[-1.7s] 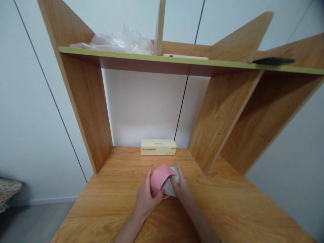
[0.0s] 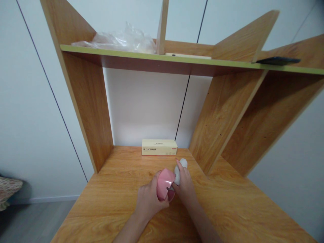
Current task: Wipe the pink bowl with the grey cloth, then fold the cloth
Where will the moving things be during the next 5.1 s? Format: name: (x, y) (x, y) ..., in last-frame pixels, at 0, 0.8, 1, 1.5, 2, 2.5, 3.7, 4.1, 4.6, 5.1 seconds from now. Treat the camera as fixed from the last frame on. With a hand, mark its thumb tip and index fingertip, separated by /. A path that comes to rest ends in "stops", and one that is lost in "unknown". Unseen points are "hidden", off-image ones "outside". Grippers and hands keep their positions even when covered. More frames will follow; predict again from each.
pink bowl: (166, 184) (162, 177) (163, 179) (164, 182) (163, 175) (160, 175) (164, 183) (161, 178) (163, 174) (162, 178)
grey cloth: (179, 173) (171, 183) (172, 181) (174, 177) (172, 181) (170, 184) (173, 179) (170, 183) (171, 186) (172, 186)
left hand: (166, 195)/(159, 172) (162, 188)/(153, 169) (162, 191)/(156, 169) (164, 195)/(158, 169) (165, 188)/(151, 167) (161, 189)/(151, 169) (166, 198)/(160, 173) (162, 186)/(148, 167) (166, 191)/(152, 168) (163, 190)/(153, 170)

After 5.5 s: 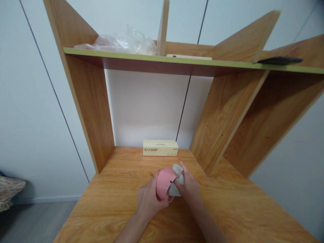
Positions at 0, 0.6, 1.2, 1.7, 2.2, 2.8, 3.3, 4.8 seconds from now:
pink bowl: (165, 183) (165, 182) (167, 183) (164, 173) (164, 179) (162, 184) (163, 184) (201, 178)
grey cloth: (177, 180) (175, 179) (176, 176) (172, 186) (173, 189) (173, 183) (179, 177) (177, 181)
left hand: (167, 196)/(160, 173) (165, 195)/(160, 171) (170, 195)/(161, 171) (165, 190)/(153, 170) (163, 193)/(155, 170) (160, 191)/(156, 172) (153, 179)/(156, 174) (168, 193)/(170, 205)
right hand: (175, 177)/(178, 162) (173, 178)/(178, 161) (176, 179)/(177, 163) (175, 175)/(177, 164) (172, 177)/(179, 163) (173, 176)/(177, 162) (185, 169)/(187, 167) (208, 179)/(206, 180)

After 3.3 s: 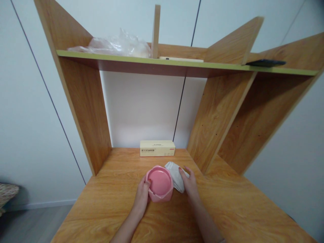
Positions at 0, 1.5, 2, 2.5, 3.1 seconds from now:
pink bowl: (159, 184) (197, 177) (189, 177) stops
grey cloth: (176, 176) (174, 180) (170, 181) stops
left hand: (150, 179)/(153, 175) (165, 192)/(166, 204) (165, 197)/(168, 199) (164, 196)/(167, 201) (160, 190)/(162, 198)
right hand: (181, 169)/(184, 166) (204, 178)/(202, 178) (196, 176)/(192, 176) unknown

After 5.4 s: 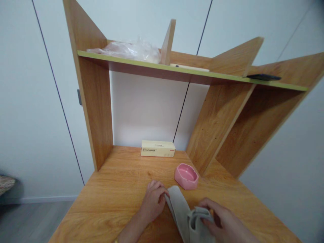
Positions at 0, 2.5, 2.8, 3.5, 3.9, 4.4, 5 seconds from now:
grey cloth: (188, 219) (194, 228) (194, 227) (200, 229) (186, 217) (186, 218) (193, 199)
left hand: (160, 198)/(169, 199) (174, 209)/(179, 208) (175, 207)/(177, 208) (185, 241)/outside (168, 211)/(171, 216) (167, 205)/(173, 209) (171, 219)/(183, 213)

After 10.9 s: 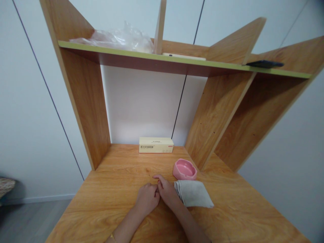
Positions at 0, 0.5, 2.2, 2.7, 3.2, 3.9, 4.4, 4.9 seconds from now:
pink bowl: (185, 171) (185, 171) (140, 167) (131, 168) stops
grey cloth: (194, 194) (194, 194) (194, 194) (194, 194) (194, 194) (189, 195) (150, 187) (128, 191)
left hand: (155, 192)/(157, 193) (155, 192)/(157, 194) (167, 212)/(168, 215) (174, 208)/(178, 194) (167, 208)/(169, 211) (163, 204)/(166, 210) (177, 230)/(176, 232) unknown
right hand: (160, 183)/(153, 179) (160, 183)/(152, 179) (150, 165)/(149, 164) (141, 165)/(141, 165) (152, 162)/(152, 157) (187, 184)/(180, 184) (147, 173)/(144, 175) (144, 172)/(138, 170)

